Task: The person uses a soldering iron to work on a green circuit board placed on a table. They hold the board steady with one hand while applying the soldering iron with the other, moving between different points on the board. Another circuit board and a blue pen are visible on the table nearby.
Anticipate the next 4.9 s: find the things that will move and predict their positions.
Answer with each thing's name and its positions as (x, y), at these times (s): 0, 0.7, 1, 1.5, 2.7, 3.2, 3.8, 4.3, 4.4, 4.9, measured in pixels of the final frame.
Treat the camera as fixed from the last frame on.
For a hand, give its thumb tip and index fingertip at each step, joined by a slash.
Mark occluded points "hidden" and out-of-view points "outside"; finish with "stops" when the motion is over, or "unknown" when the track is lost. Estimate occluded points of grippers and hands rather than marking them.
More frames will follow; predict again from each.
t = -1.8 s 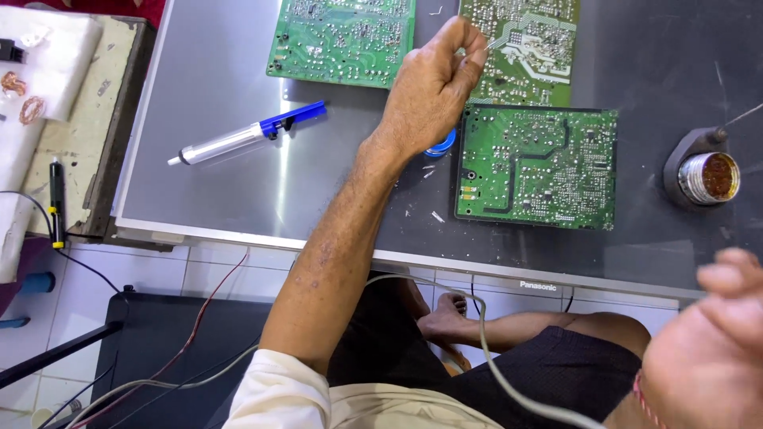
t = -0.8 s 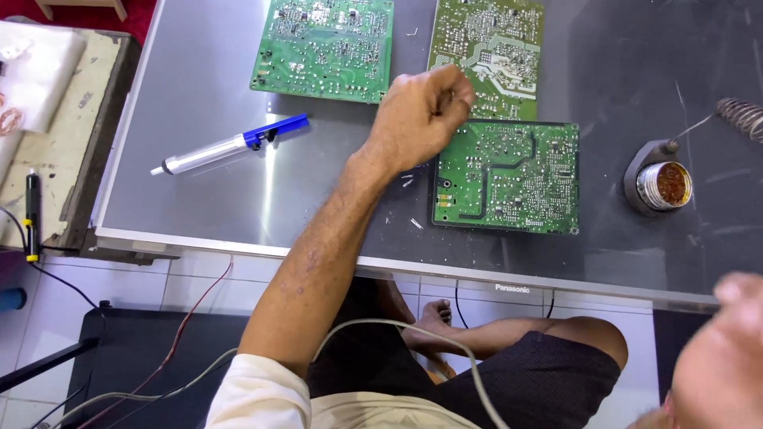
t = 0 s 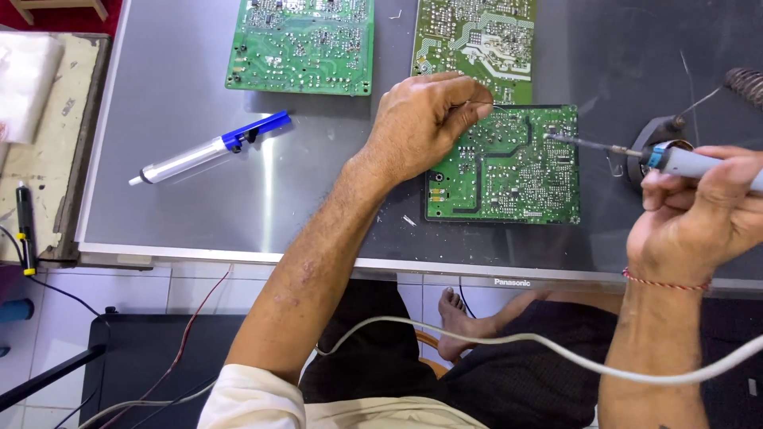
soldering iron with grey handle: (668, 158) (662, 148) (661, 145) (653, 147) (632, 148) stops
thin solder wire: (505, 108) (522, 107) (552, 82) (530, 106) (517, 111) stops
left hand: (491, 105)/(488, 102) (494, 112)/(495, 113) (527, 75)/(519, 80) (515, 101)/(502, 96) (491, 109)/(492, 115) (486, 112)/(493, 118) (492, 112)/(492, 119) stops
right hand: (742, 160)/(700, 160) (744, 141)/(691, 148) (735, 138)/(691, 150) (724, 139)/(689, 149) (690, 137)/(669, 147) stops

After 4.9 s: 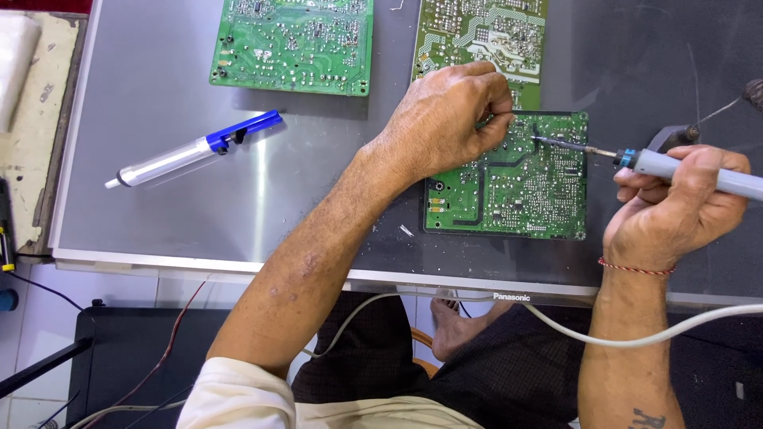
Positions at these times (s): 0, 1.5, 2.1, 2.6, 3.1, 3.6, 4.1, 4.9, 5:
soldering iron with grey handle: (643, 161) (672, 164) (672, 162) (662, 162) (663, 161) (659, 162) (659, 150) (652, 124) (652, 125)
thin solder wire: (523, 117) (541, 116) (546, 123) stops
left hand: (497, 113)/(496, 120) (527, 115)/(510, 111) (531, 118)/(516, 112) stops
right hand: (708, 153)/(677, 159) (748, 165)/(706, 172) (749, 158)/(714, 167) (739, 157)/(706, 166) (740, 159)/(707, 166) (737, 158)/(706, 167) (731, 138)/(705, 147) (714, 91)/(704, 112) (718, 93)/(706, 110)

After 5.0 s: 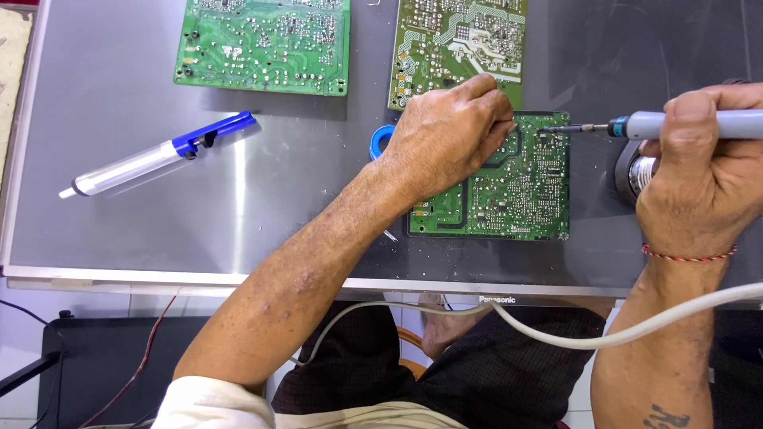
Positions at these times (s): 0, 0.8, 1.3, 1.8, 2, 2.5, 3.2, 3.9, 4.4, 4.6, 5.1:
soldering iron with grey handle: (633, 125) (633, 129) (634, 130) (633, 129) (635, 129) (633, 130) (634, 131) (668, 180) (728, 248) (752, 290) (701, 306)
thin solder wire: (526, 126) (525, 129) (526, 129) (526, 128) (527, 128) (526, 128) (526, 128) (535, 122) (522, 106) (523, 110) (540, 119)
left hand: (511, 123)/(498, 117) (511, 125)/(501, 121) (513, 125)/(501, 120) (515, 125)/(501, 120) (514, 127)/(501, 120) (513, 124)/(502, 118) (512, 125)/(502, 118) (522, 120)/(502, 113) (512, 105)/(490, 104) (511, 109)/(487, 107) (528, 120)/(499, 114)
right hand: (697, 94)/(685, 111) (699, 100)/(686, 116) (695, 100)/(689, 117) (693, 100)/(687, 114) (695, 101)/(688, 115) (695, 102)/(688, 118) (695, 104)/(688, 119) (741, 187)/(701, 188) (733, 272)/(748, 256) outside/(711, 321) (743, 317)/(695, 336)

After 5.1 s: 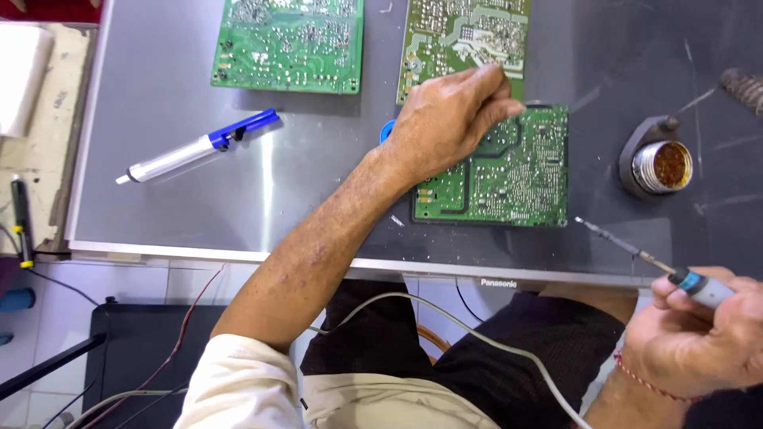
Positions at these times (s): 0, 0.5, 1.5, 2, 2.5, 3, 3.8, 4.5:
soldering iron with grey handle: (699, 286) (648, 259) (627, 251) (624, 251) (620, 249) (621, 253) (624, 253) (637, 258)
thin solder wire: (532, 107) (517, 176) (521, 189) (522, 192) (525, 167) (516, 178) (517, 177) (524, 201)
left hand: (519, 108)/(494, 104) (500, 166)/(495, 179) (493, 172)/(480, 188) (497, 174)/(480, 188) (516, 159)/(502, 164) (501, 166)/(484, 170) (500, 166)/(485, 170) (516, 191)/(495, 189)
right hand: (738, 295)/(693, 316) (690, 255)/(679, 270) (664, 248)/(659, 260) (660, 248)/(663, 258) (651, 246)/(658, 255) (649, 255)/(661, 261) (654, 256)/(666, 262) (674, 260)/(673, 267)

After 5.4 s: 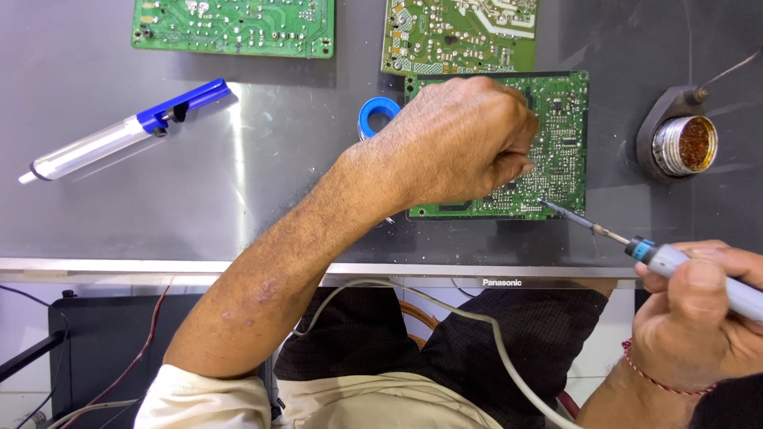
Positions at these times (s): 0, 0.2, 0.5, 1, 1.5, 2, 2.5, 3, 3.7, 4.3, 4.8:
soldering iron with grey handle: (655, 254) (673, 264) (651, 263) (628, 256) (625, 255) (625, 257) (623, 257) (624, 257) (621, 258) (654, 274) (662, 263)
thin solder wire: (535, 175) (536, 168) (511, 191) (505, 190) (505, 191) (504, 192) (504, 192) (504, 191) (503, 191) (502, 192) (510, 180)
left hand: (522, 159)/(485, 160) (518, 155)/(478, 161) (489, 179)/(459, 179) (478, 173)/(456, 173) (474, 171)/(453, 173) (475, 173)/(456, 174) (475, 171)/(457, 170) (477, 173)/(457, 169) (474, 172)/(454, 166) (475, 175)/(456, 173) (496, 169)/(460, 167)
right hand: (697, 261)/(696, 269) (711, 277)/(696, 297) (697, 273)/(687, 281) (669, 266)/(673, 265) (662, 265)/(673, 267) (659, 264)/(670, 268) (657, 265)/(667, 266) (658, 265)/(669, 267) (657, 266)/(668, 266) (691, 283)/(687, 277) (704, 269)/(689, 279)

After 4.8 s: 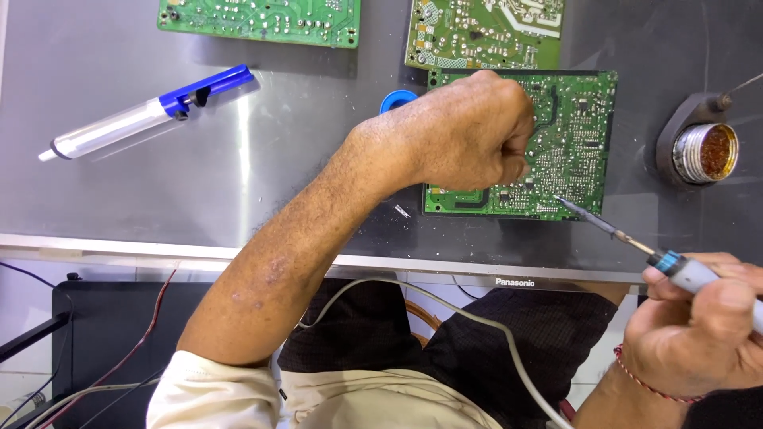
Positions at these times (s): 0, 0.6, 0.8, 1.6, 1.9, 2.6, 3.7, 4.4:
soldering iron with grey handle: (680, 268) (666, 263) (658, 247) (634, 229) (629, 228) (628, 230) (625, 224) (624, 204)
thin solder wire: (531, 178) (522, 167) (517, 161) (519, 162) stops
left hand: (515, 167)/(481, 163) (503, 154)/(470, 150) (491, 147)/(465, 139) (482, 140)/(468, 140) (488, 142)/(469, 141) (496, 150)/(468, 143) stops
right hand: (723, 275)/(707, 285) (709, 272)/(701, 274) (702, 259)/(696, 260) (675, 236)/(682, 235) (669, 234)/(675, 236) (667, 234)/(673, 240) (660, 225)/(671, 226) (659, 190)/(663, 198)

